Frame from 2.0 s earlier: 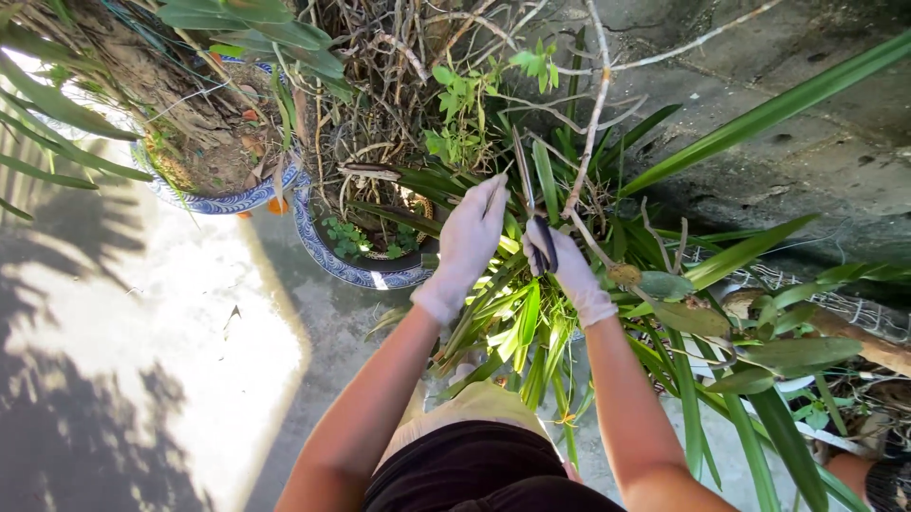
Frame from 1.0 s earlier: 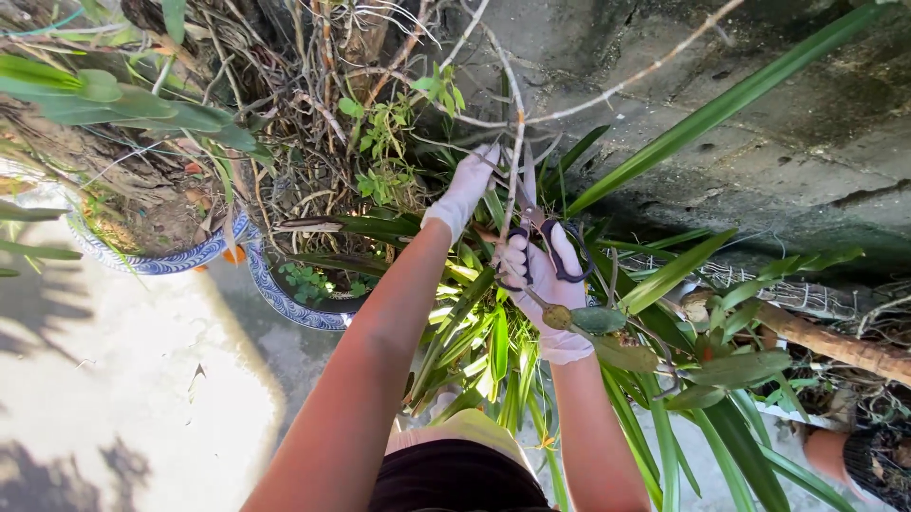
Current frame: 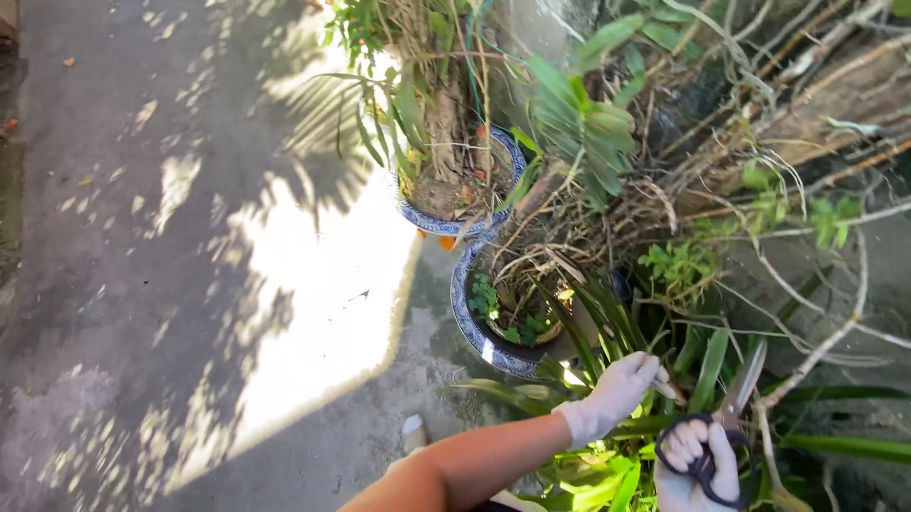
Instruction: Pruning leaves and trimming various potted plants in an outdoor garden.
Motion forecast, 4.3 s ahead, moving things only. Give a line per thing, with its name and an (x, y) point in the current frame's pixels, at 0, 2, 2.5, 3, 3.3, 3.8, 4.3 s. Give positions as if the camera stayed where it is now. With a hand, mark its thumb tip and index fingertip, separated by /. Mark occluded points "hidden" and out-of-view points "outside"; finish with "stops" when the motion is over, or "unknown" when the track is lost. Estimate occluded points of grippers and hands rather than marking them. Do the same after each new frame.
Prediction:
black-handled scissors: (723, 418) hidden (174, 136) (207, 84) outside hidden hidden
left hand: (656, 358)/(663, 378) outside outside outside outside outside outside

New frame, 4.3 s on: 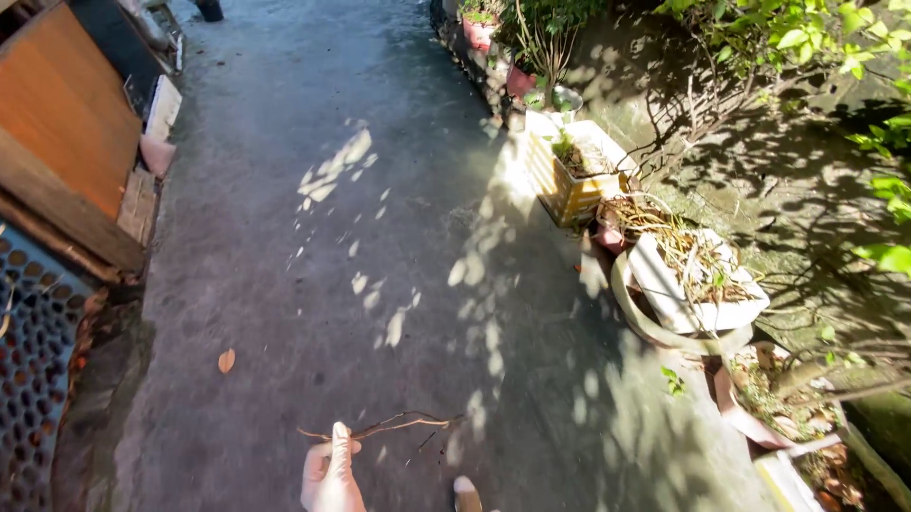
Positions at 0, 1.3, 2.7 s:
thin dry twig: (387, 424) (291, 98) (289, 4)
left hand: (339, 429)/(347, 445) (260, 94)/(265, 98) (271, 2)/(272, 3)
right hand: (593, 469)/(592, 484) (394, 160)/(398, 170) (360, 47)/(365, 55)

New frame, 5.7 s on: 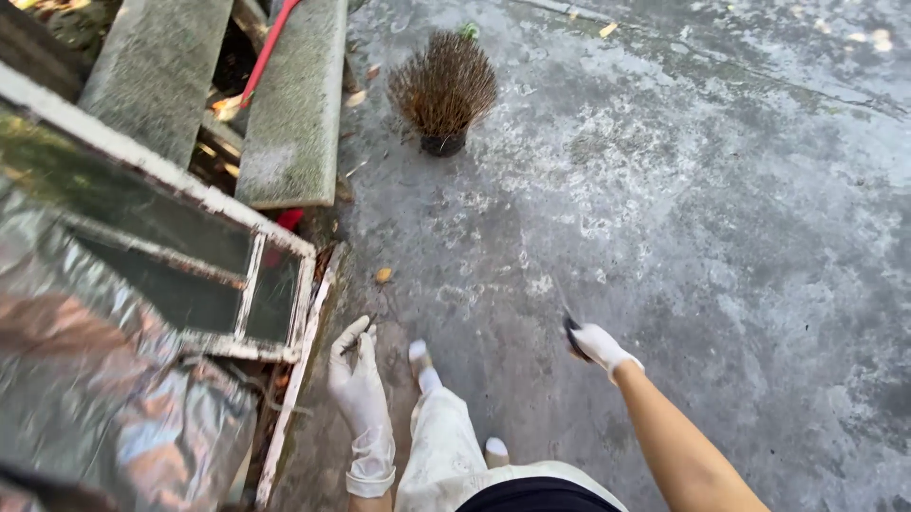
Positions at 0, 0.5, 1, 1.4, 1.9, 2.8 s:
black-handled scissors: (569, 323) (485, 199) (525, 95) (530, 43) (508, 39) (505, 125)
thin dry twig: (382, 306) (420, 158) (440, 85) (432, 47) outside (435, 148)
left hand: (366, 333)/(364, 321) (383, 139)/(381, 130) (444, 108)/(442, 99) outside (442, 4)/outside (463, 161)/(455, 157)
right hand: (563, 321)/(573, 351) (483, 203)/(486, 219) (520, 97)/(522, 115) (526, 43)/(529, 62) (513, 38)/(515, 50) (513, 121)/(512, 119)

